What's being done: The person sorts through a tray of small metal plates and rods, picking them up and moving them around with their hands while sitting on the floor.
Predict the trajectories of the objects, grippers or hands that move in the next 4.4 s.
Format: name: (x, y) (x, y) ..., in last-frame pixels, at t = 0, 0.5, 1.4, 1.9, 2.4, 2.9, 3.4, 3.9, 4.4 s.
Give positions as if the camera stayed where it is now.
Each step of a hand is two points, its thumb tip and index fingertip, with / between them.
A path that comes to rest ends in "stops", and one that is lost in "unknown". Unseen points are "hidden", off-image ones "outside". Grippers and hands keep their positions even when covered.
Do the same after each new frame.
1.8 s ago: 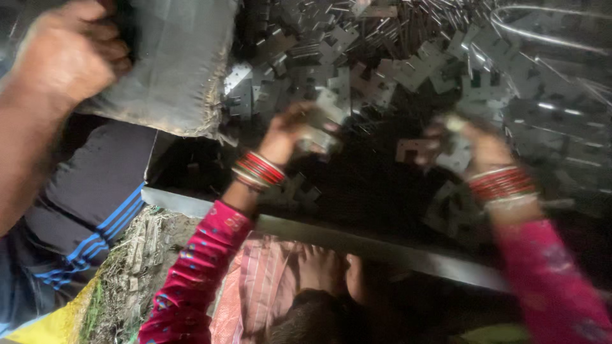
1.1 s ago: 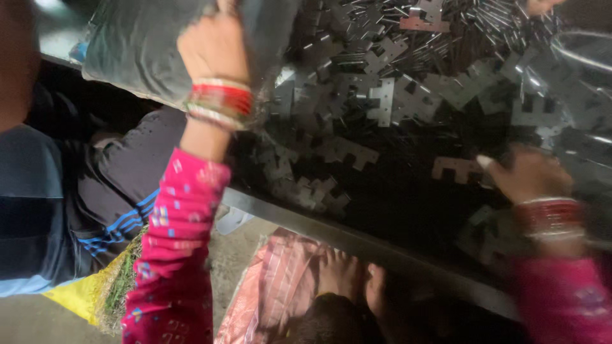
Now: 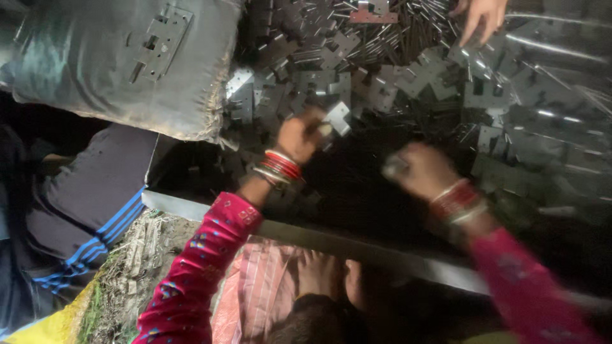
notched steel hinge plate: (396, 167) (432, 154) (226, 82) (122, 46) stops
notched steel hinge plate: (335, 122) (315, 117) (193, 73) (109, 44) stops
notched steel hinge plate: hidden hidden hidden hidden hidden hidden (313, 117) (284, 118) (355, 145)
notched steel hinge plate: hidden hidden hidden hidden hidden (397, 158) (395, 158) (472, 122) (363, 149)
left hand: (328, 131)/(325, 122) (313, 116)/(316, 111) (143, 43)/(132, 25) (258, 97)/(260, 80) (298, 153)/(303, 148) (287, 126)/(285, 127) (285, 132)/(299, 109) (280, 114)/(285, 109) (351, 163)/(348, 138)
right hand: (405, 172)/(400, 164) (444, 139)/(442, 126) (476, 177)/(496, 172) (482, 171)/(480, 161) (566, 114)/(535, 102) (421, 169)/(410, 153) (413, 169)/(401, 150) (453, 119)/(442, 115) (387, 163)/(374, 148)

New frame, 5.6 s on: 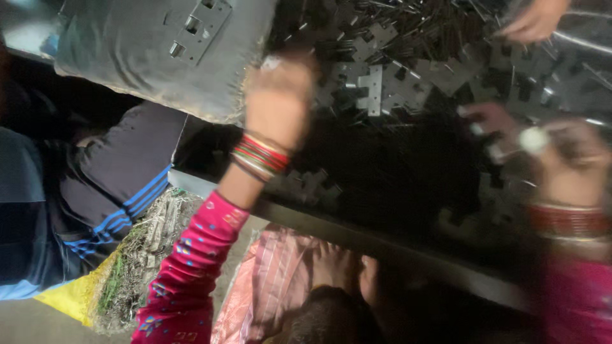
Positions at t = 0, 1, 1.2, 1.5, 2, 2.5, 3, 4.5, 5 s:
notched steel hinge plate: (492, 129) (431, 177) (498, 148) (398, 168) (364, 127) (284, 84) (201, 39) (201, 39) hidden
notched steel hinge plate: hidden (350, 148) (317, 121) (391, 167) (356, 123) (274, 79) (189, 34) (189, 34) hidden
notched steel hinge plate: hidden hidden hidden hidden hidden hidden (537, 113) (402, 142) hidden
notched steel hinge plate: hidden hidden hidden hidden hidden (302, 199) hidden (395, 137) hidden
left hand: (294, 98)/(295, 83) (338, 145)/(340, 133) (312, 117)/(320, 116) (395, 183)/(387, 154) (345, 143)/(348, 122) (200, 53)/(186, 22) (329, 189)/(326, 188) (381, 166)/(382, 142) (223, 60)/(211, 28)
right hand: (521, 147)/(522, 136) (426, 189)/(426, 181) (488, 142)/(468, 135) (413, 164)/(400, 158) (455, 216)/(448, 198) (438, 223)/(438, 202) (560, 159)/(576, 122) (395, 154)/(388, 138) (484, 184)/(511, 201)

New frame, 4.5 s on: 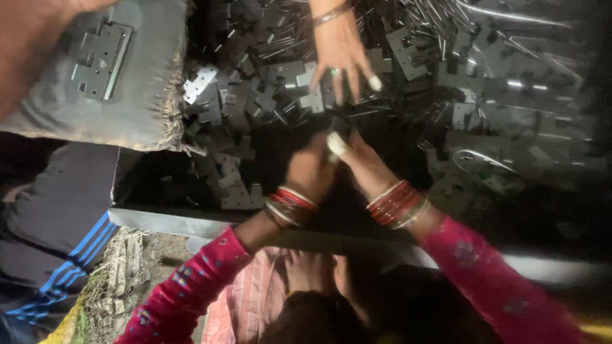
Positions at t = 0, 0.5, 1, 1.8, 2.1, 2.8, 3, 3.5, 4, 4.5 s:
notched steel hinge plate: (342, 132) hidden hidden (71, 64) (71, 64) hidden hidden hidden hidden hidden
notched steel hinge plate: (335, 128) hidden hidden (56, 61) (56, 61) hidden hidden hidden hidden hidden
notched steel hinge plate: hidden hidden hidden (287, 170) (282, 160) (267, 127) (326, 140) (212, 109) (54, 67) (54, 67)
notched steel hinge plate: hidden hidden hidden (361, 167) (358, 168) (431, 129) (370, 150) (244, 117) (69, 70) (69, 70)
notched steel hinge plate: hidden hidden hidden hidden hidden hidden hidden hidden (403, 172) (406, 133)
left hand: (331, 158)/(327, 134) (140, 80)/(116, 49) (136, 74)/(122, 48) (281, 177)/(276, 166) (286, 166)/(289, 147) (259, 138)/(270, 123) (333, 169)/(321, 134) (119, 71)/(110, 55) (266, 163)/(258, 154) (249, 190)/(242, 175)
right hand: (339, 144)/(332, 130) (431, 156)/(458, 168) (423, 163)/(434, 160) (378, 173)/(376, 157) (391, 175)/(378, 164) (420, 116)/(405, 114) (366, 139)/(355, 142) (433, 188)/(433, 166) (423, 179)/(416, 172) (407, 145)/(400, 137)

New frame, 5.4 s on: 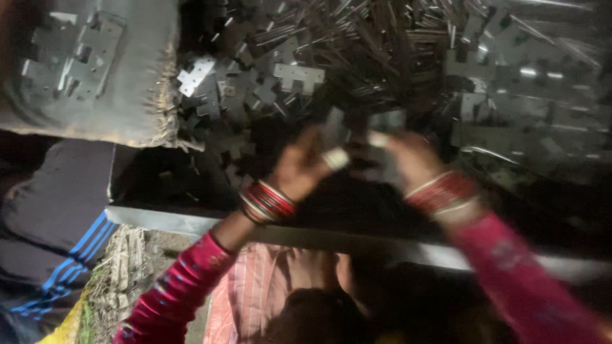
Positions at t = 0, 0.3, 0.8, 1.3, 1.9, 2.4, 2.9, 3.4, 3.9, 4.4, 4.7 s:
notched steel hinge plate: (386, 141) (319, 138) hidden hidden (56, 60) (56, 60) (56, 60) hidden hidden hidden hidden
notched steel hinge plate: (332, 132) (308, 135) hidden hidden (43, 58) (43, 58) (43, 58) hidden hidden hidden hidden
notched steel hinge plate: hidden hidden hidden (426, 132) (470, 125) (421, 116) (438, 110) (319, 142) (307, 108) (236, 57) (193, 56)
notched steel hinge plate: hidden hidden hidden hidden hidden (295, 147) (280, 127) (310, 141) (301, 109) (232, 59) (186, 57)
notched steel hinge plate: hidden hidden hidden hidden (423, 160) (385, 176) (385, 176) (385, 176) (390, 163) (461, 113) hidden
left hand: (331, 161)/(328, 132) (304, 147)/(304, 121) (25, 49)/(21, 41) (267, 159)/(262, 139) (250, 173)/(250, 172) (291, 158)/(280, 148) (281, 135)/(282, 120) (313, 148)/(308, 127) (281, 143)/(285, 106) (207, 97)/(206, 60) (111, 44)/(91, 16)
right hand: (375, 133)/(362, 134) (367, 146)/(373, 129) (446, 146)/(470, 139) (432, 125)/(439, 123) (543, 91)/(498, 95) (397, 125)/(404, 120) (424, 93)/(423, 98) (358, 138)/(360, 131) (410, 161)/(419, 151) (437, 106)/(415, 107) (377, 161)/(388, 161)

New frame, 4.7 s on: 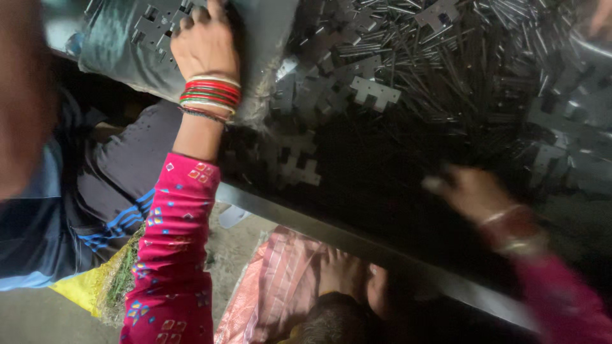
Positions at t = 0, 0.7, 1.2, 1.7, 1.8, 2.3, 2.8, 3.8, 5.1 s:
notched steel hinge plate: (296, 50) (218, 34) (218, 34) (218, 34) (218, 34) hidden hidden hidden hidden
notched steel hinge plate: (289, 49) (206, 30) (206, 30) (206, 30) (206, 30) hidden hidden hidden hidden
notched steel hinge plate: hidden (422, 195) (519, 164) (404, 158) (396, 152) (386, 137) (197, 21) hidden hidden
notched steel hinge plate: hidden hidden (315, 143) (397, 152) (389, 148) (380, 138) (185, 19) hidden hidden
notched steel hinge plate: (375, 93) (375, 93) (375, 93) (375, 93) (375, 93) (375, 93) (375, 93) (377, 93) (354, 86)
left hand: (220, 25)/outside (321, 163)/(317, 165) (308, 125)/(330, 105) (395, 177)/(394, 157) (382, 169)/(384, 151) (358, 158)/(371, 135) (217, 44)/(203, 8) (374, 103)/(379, 90) (349, 72)/(351, 67)
right hand: (433, 185)/(441, 188) (416, 201)/(421, 190) (513, 140)/(505, 134) (407, 159)/(402, 159) (414, 165)/(424, 152) (525, 157)/(548, 168) (531, 167)/(556, 174) (506, 142)/(544, 121) (439, 154)/(456, 161)

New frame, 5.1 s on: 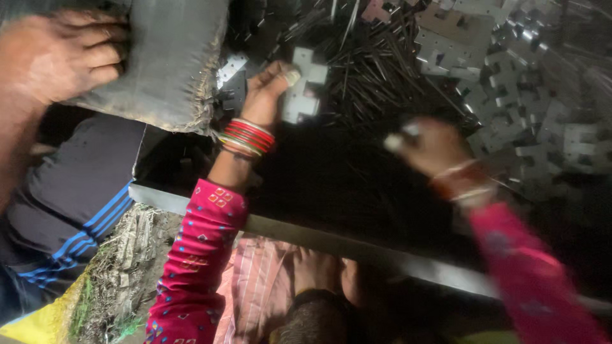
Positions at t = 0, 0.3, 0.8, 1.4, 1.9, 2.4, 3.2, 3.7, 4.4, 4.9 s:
notched steel hinge plate: (304, 86) (305, 88) (382, 146) (249, 96) (139, 54) hidden hidden hidden hidden hidden
notched steel hinge plate: (409, 132) (406, 136) (390, 144) (274, 101) (154, 56) hidden hidden hidden hidden hidden
notched steel hinge plate: hidden hidden hidden hidden (479, 110) (350, 169) (412, 129) (366, 130) (155, 42) (155, 42)
notched steel hinge plate: hidden hidden hidden hidden hidden (275, 103) (354, 119) (355, 125) (137, 43) hidden
notched steel hinge plate: hidden hidden hidden hidden hidden hidden hidden hidden (429, 87) (452, 82)
left hand: (294, 72)/(297, 67) (294, 78)/(300, 74) (390, 158)/(381, 131) (142, 52)/(132, 15) (277, 105)/(274, 104) (271, 100)/(269, 103) (358, 124)/(356, 102) (347, 141)/(354, 120) (248, 91)/(245, 63) (272, 135)/(267, 135)
right hand: (395, 143)/(411, 148) (396, 144)/(405, 140) (404, 124)/(389, 122) (465, 116)/(497, 112) (496, 94)/(485, 82) (360, 173)/(364, 171) (406, 109)/(387, 115) (463, 116)/(490, 119) (449, 109)/(449, 100) (435, 104)/(430, 99)

